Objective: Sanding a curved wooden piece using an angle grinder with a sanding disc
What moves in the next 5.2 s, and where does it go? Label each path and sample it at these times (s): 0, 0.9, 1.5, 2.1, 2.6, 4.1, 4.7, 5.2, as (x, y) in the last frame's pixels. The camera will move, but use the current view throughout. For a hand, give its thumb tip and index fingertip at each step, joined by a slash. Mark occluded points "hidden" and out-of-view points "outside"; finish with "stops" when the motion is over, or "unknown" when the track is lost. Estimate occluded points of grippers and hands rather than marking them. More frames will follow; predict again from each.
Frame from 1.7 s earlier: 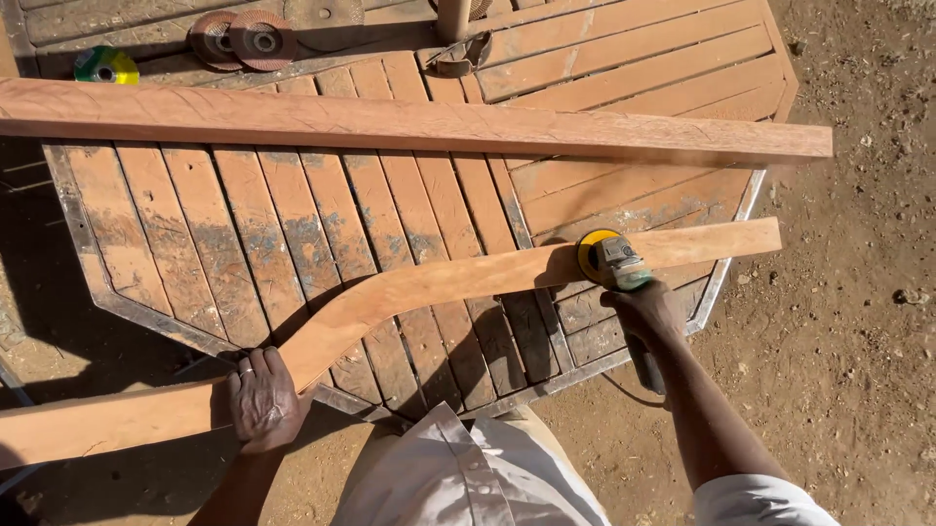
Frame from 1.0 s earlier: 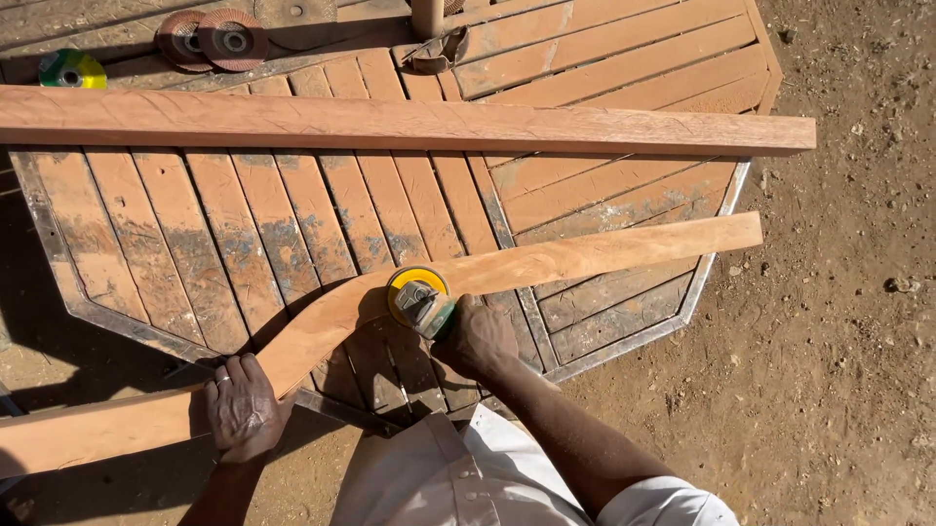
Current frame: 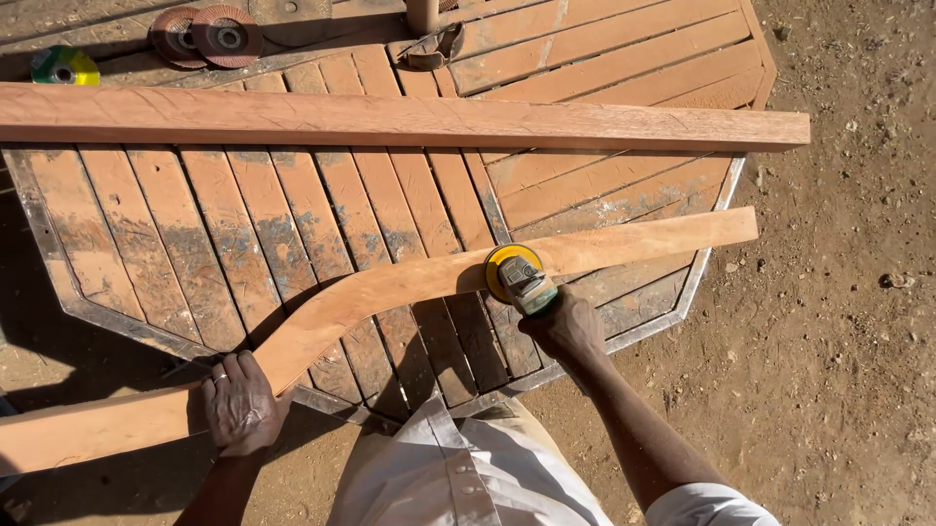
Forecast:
angle grinder with yellow sanding disc: (538, 300) (660, 316) (463, 309) (802, 271) (640, 272) (803, 285) (758, 298) (638, 311)
curved wooden piece: (331, 313) (330, 311) (327, 311) (331, 321) (353, 303) (359, 302) (357, 315) (342, 310)
left hand: (297, 391)/(248, 365) (296, 390)/(248, 364) (296, 388)/(242, 366) (408, 315)/(384, 265) (505, 288)/(504, 243) (502, 290)/(505, 245) (491, 320)/(492, 263) (337, 396)/(309, 346)
right hand: (522, 327)/(553, 305) (633, 324)/(651, 330) (459, 328)/(484, 309) (773, 268)/(793, 282) (636, 298)/(652, 272) (775, 294)/(803, 290) (725, 290)/(743, 310) (617, 308)/(615, 311)

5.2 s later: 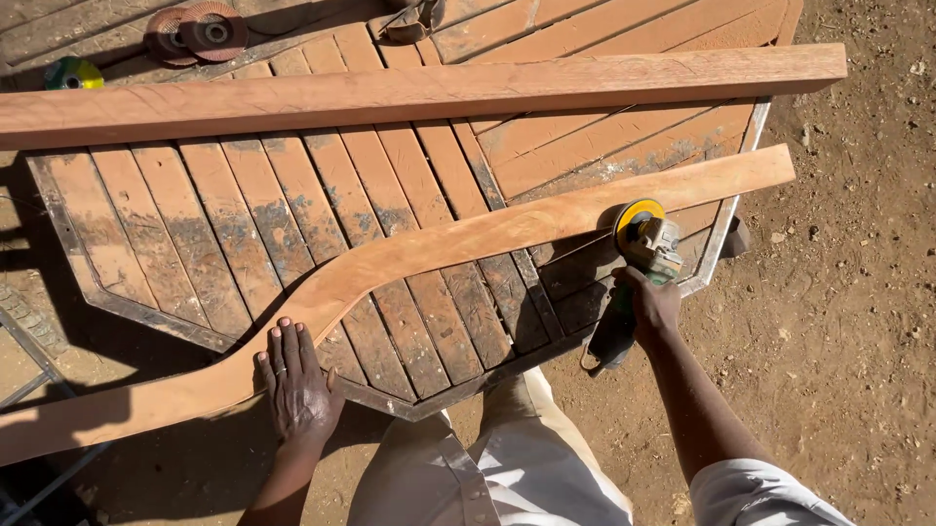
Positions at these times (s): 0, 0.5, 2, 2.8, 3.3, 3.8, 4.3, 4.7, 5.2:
angle grinder with yellow sanding disc: (643, 273) (413, 325) (500, 276) (322, 374) (435, 300) (330, 358) (450, 290) (309, 384) (441, 300)
curved wooden piece: (333, 288) (313, 307) (318, 305) (325, 307) (319, 310) (331, 299) (327, 305) (332, 304) (334, 309)
left hand: (333, 374)/(300, 324) (217, 454)/(169, 418) (166, 445)/(121, 407) (129, 440)/(106, 390) (143, 439)/(102, 393) (199, 421)/(166, 385) (197, 419)/(165, 381) (198, 423)/(176, 374) (197, 424)/(183, 376)
right hand: (620, 272)/(619, 275) (394, 336)/(412, 348) (470, 294)/(507, 291) (334, 376)/(349, 360) (399, 312)/(449, 307) (348, 344)/(358, 334) (413, 303)/(461, 295) (315, 357)/(345, 376) (410, 321)/(457, 303)

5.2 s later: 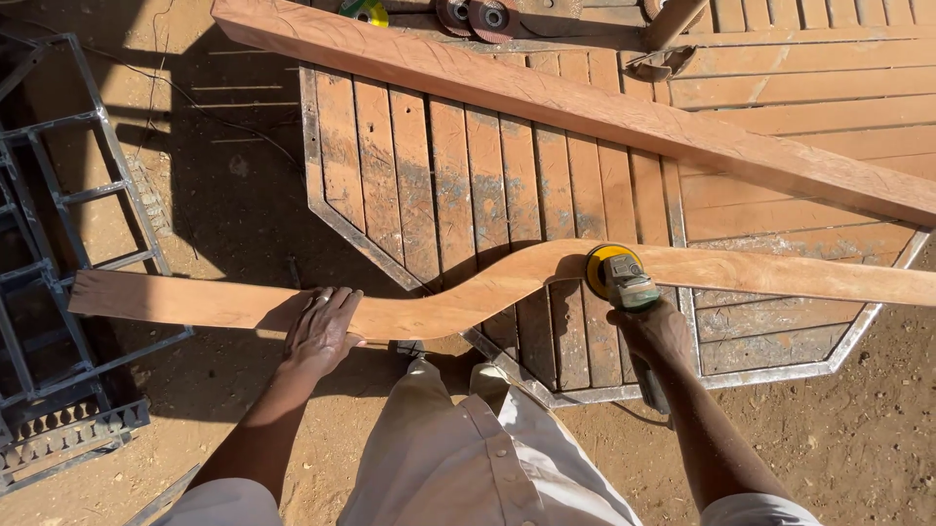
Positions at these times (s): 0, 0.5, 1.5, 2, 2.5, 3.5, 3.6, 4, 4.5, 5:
angle grinder with yellow sanding disc: (635, 304) (566, 309) (708, 310) (568, 301) (754, 318) (820, 328) (771, 315) (507, 319) (795, 311) (552, 310)
left hand: (359, 341)/(360, 295) (363, 343)/(362, 297) (398, 347)/(375, 295) (436, 338)/(415, 295) (438, 341)/(416, 297) (433, 340)/(412, 295) (434, 339)/(410, 294) (442, 336)/(410, 292) (391, 338)/(356, 301) (259, 335)/(252, 279)
right hand: (604, 313)/(642, 311) (542, 332)/(579, 308) (625, 309)/(652, 306) (558, 327)/(579, 304) (724, 316)/(744, 334) (791, 323)/(816, 347) (744, 322)/(756, 333) (534, 314)/(534, 326) (763, 303)/(799, 326) (533, 339)/(566, 309)

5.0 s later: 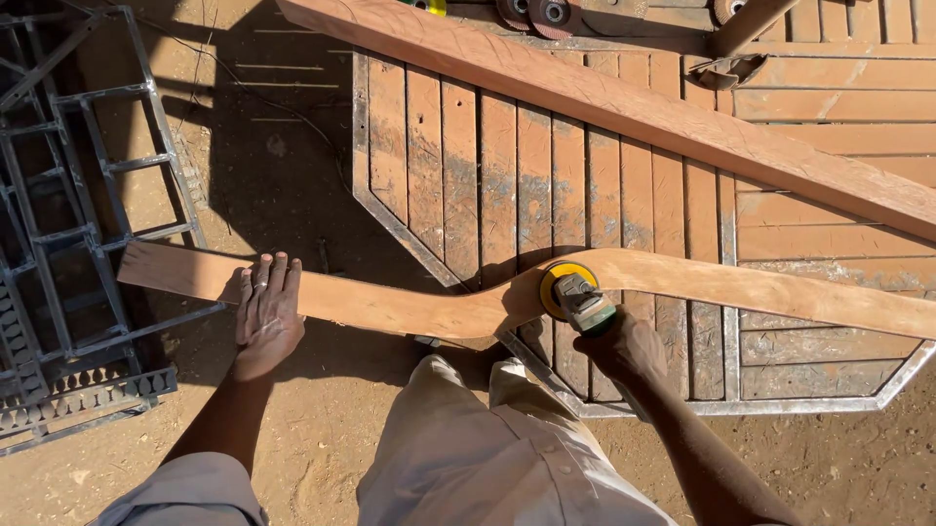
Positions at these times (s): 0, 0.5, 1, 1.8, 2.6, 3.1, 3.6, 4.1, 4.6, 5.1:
angle grinder with yellow sanding disc: (594, 319) (560, 335) (679, 383) (651, 367) (667, 415) (428, 348) (662, 386) (432, 309) (591, 355) (449, 298)
curved wooden piece: (544, 286) (546, 286) (674, 285) (767, 292) (733, 303) (743, 297) (741, 291) (737, 291) (723, 288) (725, 286)
left hand: (299, 318)/(296, 263) (293, 321)/(279, 264) (435, 311)/(422, 254) (378, 254)/(363, 248) (373, 253)/(367, 250) (367, 242)/(361, 246) (321, 219)/(356, 247) (315, 209)/(361, 246) (313, 209)/(365, 248) (320, 211)/(376, 249)
right hand: (572, 346)/(608, 319) (552, 367)/(570, 323) (645, 391)/(668, 401) (630, 382)/(657, 370) (648, 398)/(666, 419) (438, 373)/(450, 348) (628, 376)/(656, 403) (455, 332)/(462, 317) (551, 356)/(576, 367) (474, 319)/(484, 309)

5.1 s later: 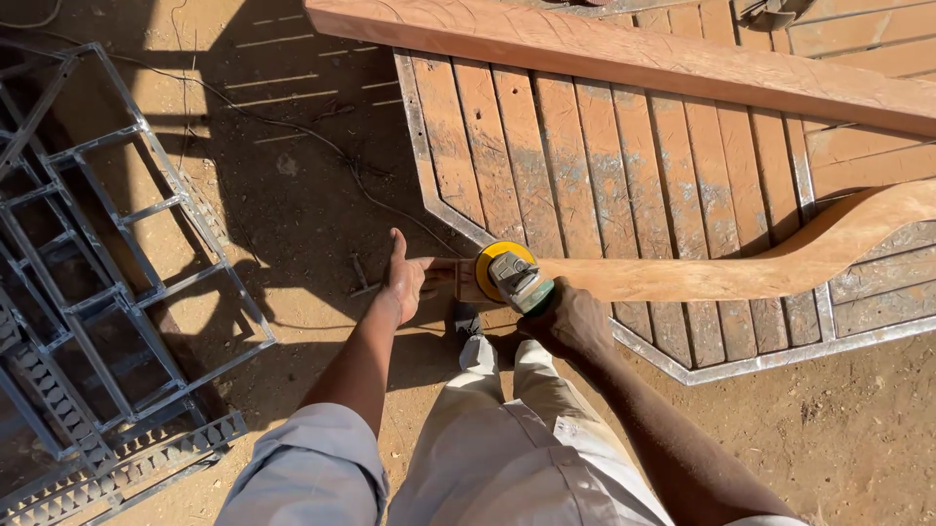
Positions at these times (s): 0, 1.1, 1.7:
angle grinder with yellow sanding disc: (529, 294) (510, 314) (699, 339)
right hand: (562, 310)/(565, 298) (544, 299)/(550, 334) (665, 348)/(692, 354)

